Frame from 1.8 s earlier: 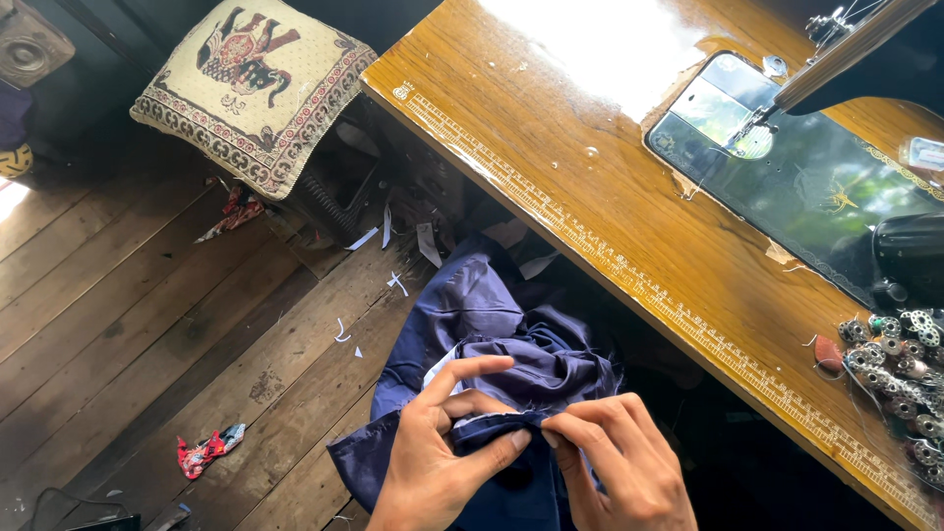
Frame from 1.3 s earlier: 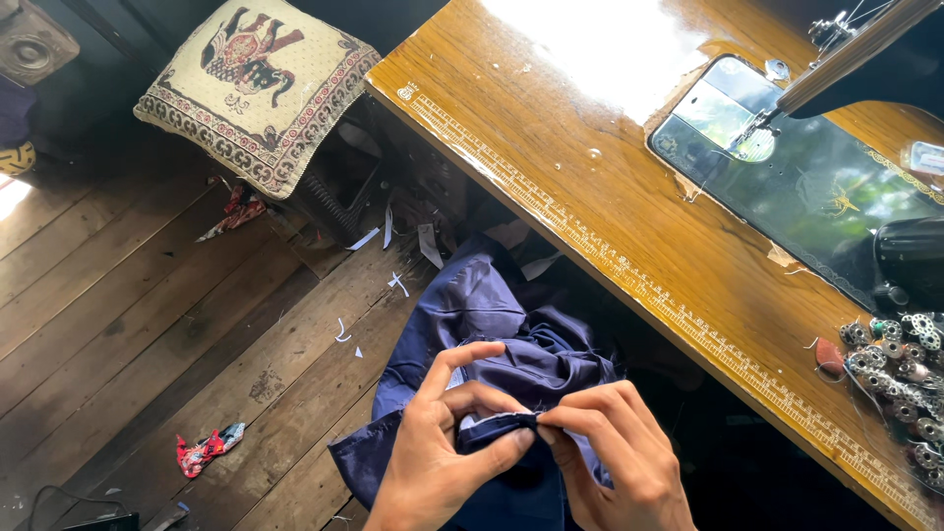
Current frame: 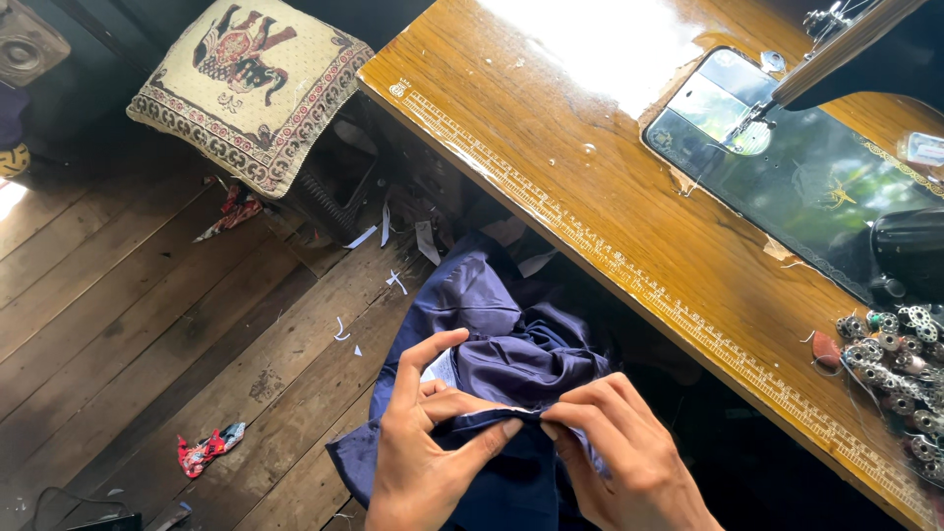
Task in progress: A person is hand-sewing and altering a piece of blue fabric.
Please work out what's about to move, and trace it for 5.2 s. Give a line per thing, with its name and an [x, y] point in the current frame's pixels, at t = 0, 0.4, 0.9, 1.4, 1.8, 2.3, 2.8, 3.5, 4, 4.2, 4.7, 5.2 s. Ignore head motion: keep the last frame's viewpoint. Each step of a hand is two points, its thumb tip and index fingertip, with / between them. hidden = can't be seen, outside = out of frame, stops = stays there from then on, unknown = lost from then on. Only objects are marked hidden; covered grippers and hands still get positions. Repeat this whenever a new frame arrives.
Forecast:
small dark thread snips: [546, 414] [554, 394] [557, 388] [541, 420] [537, 422] [534, 418] [537, 417] [563, 401] [552, 403] [553, 389] [550, 419] [545, 418]
left hand: [520, 423]/[511, 417] [531, 428]/[520, 418] [527, 434]/[457, 321] [530, 440]/[510, 394] [529, 440]/[520, 436] [521, 441]/[502, 397] [521, 429]/[487, 369] [530, 430]/[492, 366] [525, 427]/[491, 378] [521, 422]/[447, 322] [518, 425]/[509, 411] [516, 423]/[511, 417]
right hand: [552, 422]/[549, 417] [545, 393]/[545, 392] [543, 394]/[543, 388] [543, 428]/[542, 423] [540, 428]/[538, 426] [537, 420]/[535, 418] [546, 421]/[543, 419] [551, 407]/[550, 404] [537, 396]/[531, 396] [539, 389]/[536, 388] [549, 423]/[552, 417] [544, 419]/[547, 417]

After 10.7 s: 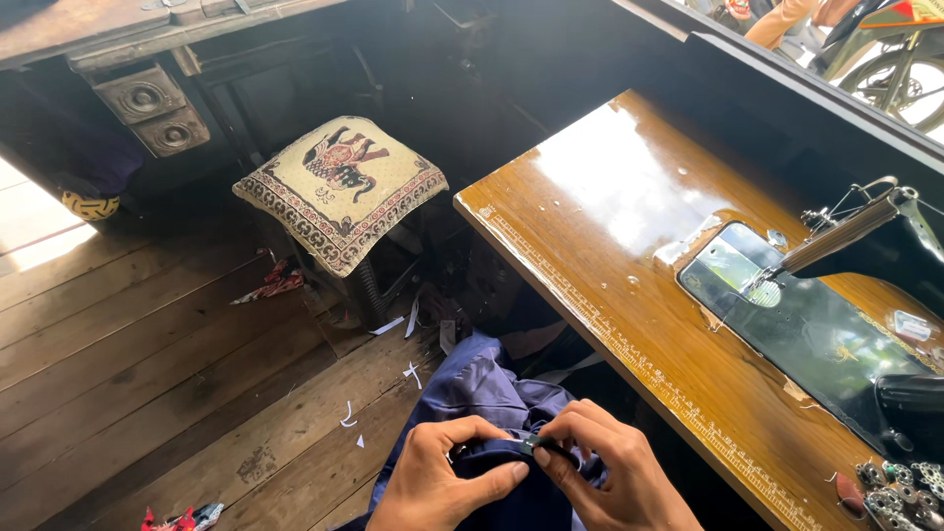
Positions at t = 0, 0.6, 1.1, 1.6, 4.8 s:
blue satin garment: [487, 428] [490, 438] [500, 439] [502, 441] [453, 444]
small dark thread snips: [549, 445] [557, 455] [569, 460] [574, 467] hidden
left hand: [525, 466]/[518, 452] [522, 475]/[515, 454] [534, 479]/[522, 454] [532, 479]/[522, 465] [503, 488]/[498, 444]
right hand: [535, 452]/[538, 449] [541, 458]/[544, 457] [553, 462]/[560, 465] [560, 467]/[564, 470] unknown

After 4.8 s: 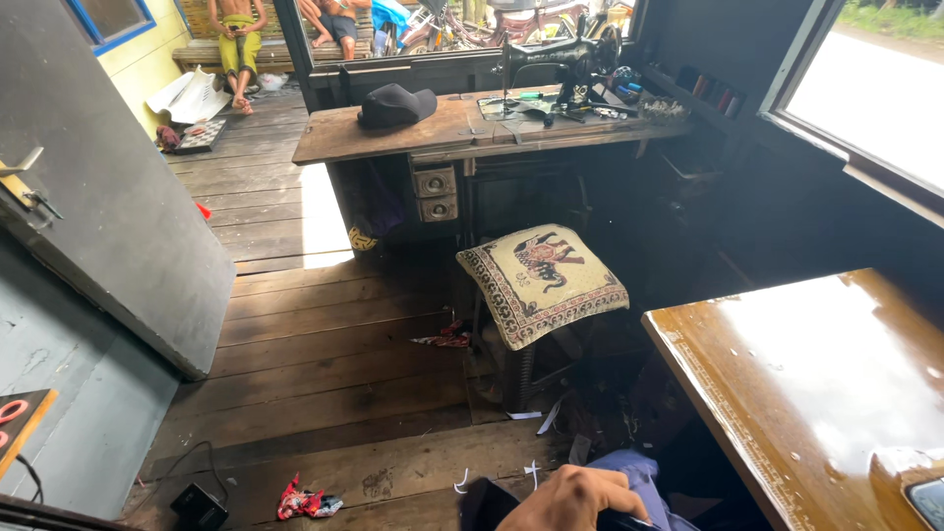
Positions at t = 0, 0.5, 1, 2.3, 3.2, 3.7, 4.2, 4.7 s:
blue satin garment: [612, 499] [668, 525] [674, 509] outside outside outside outside outside
left hand: outside/[650, 523] outside outside outside outside outside outside outside

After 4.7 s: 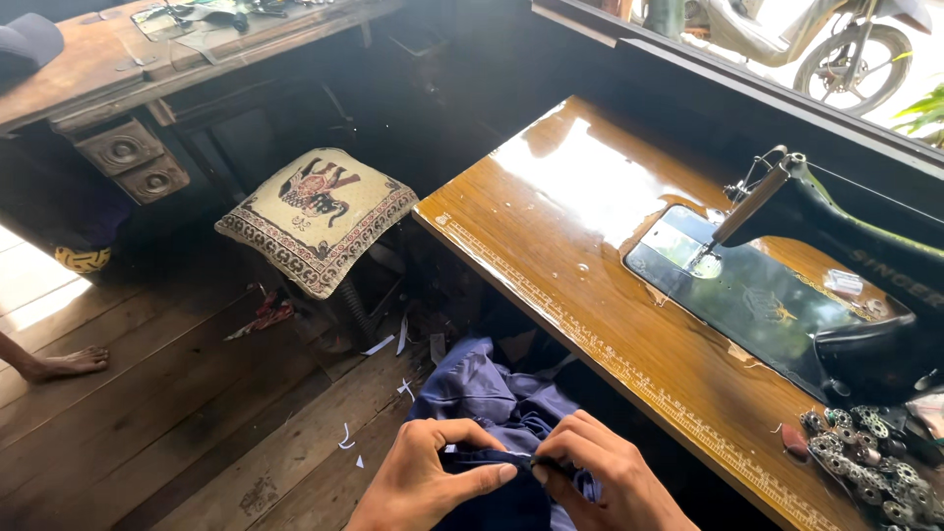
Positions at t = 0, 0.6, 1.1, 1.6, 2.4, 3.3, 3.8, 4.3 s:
blue satin garment: [490, 435] [488, 429] [486, 427] [487, 427] [491, 429] [502, 405] stops
small dark thread snips: [550, 465] [537, 455] [529, 452] [538, 449] [545, 454] hidden hidden [559, 446]
left hand: [514, 472]/[504, 463] [512, 481]/[511, 463] [511, 474]/[508, 460] [513, 475]/[510, 459] [512, 483]/[506, 464] [443, 438]/[430, 439] [436, 444]/[420, 443] [485, 472]/[488, 464]
right hand: [533, 467]/[539, 468] [526, 458]/[532, 459] [526, 451]/[530, 453] [523, 448]/[528, 449] [530, 453]/[535, 457] [545, 459]/[543, 461] [567, 468]/[558, 467] [544, 438]/[543, 434]

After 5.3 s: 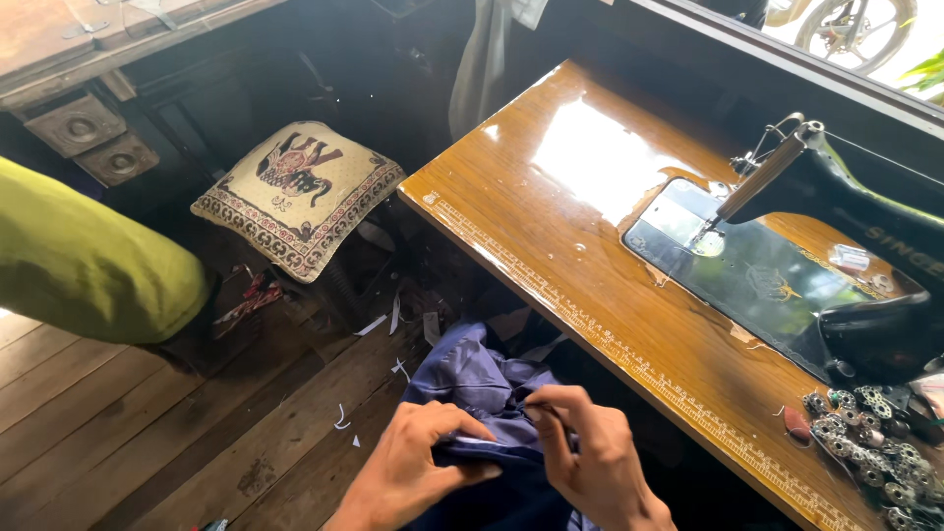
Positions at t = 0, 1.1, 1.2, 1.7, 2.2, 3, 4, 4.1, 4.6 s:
small dark thread snips: [552, 413] [536, 439] [536, 438] [555, 418] [544, 414] [532, 453] [510, 463] stops
left hand: [493, 473]/[492, 452] [530, 497]/[514, 481] [524, 496]/[514, 480] [504, 485]/[499, 474] [513, 488]/[507, 466] [502, 482]/[508, 460] [501, 483]/[503, 465] stops
right hand: [534, 415]/[534, 401] [526, 436]/[524, 428] [524, 437]/[523, 431] [547, 417]/[547, 404] [538, 417]/[532, 403] [522, 452]/[520, 449] [517, 460]/[500, 459] [515, 462]/[500, 460] [518, 462]/[510, 460]

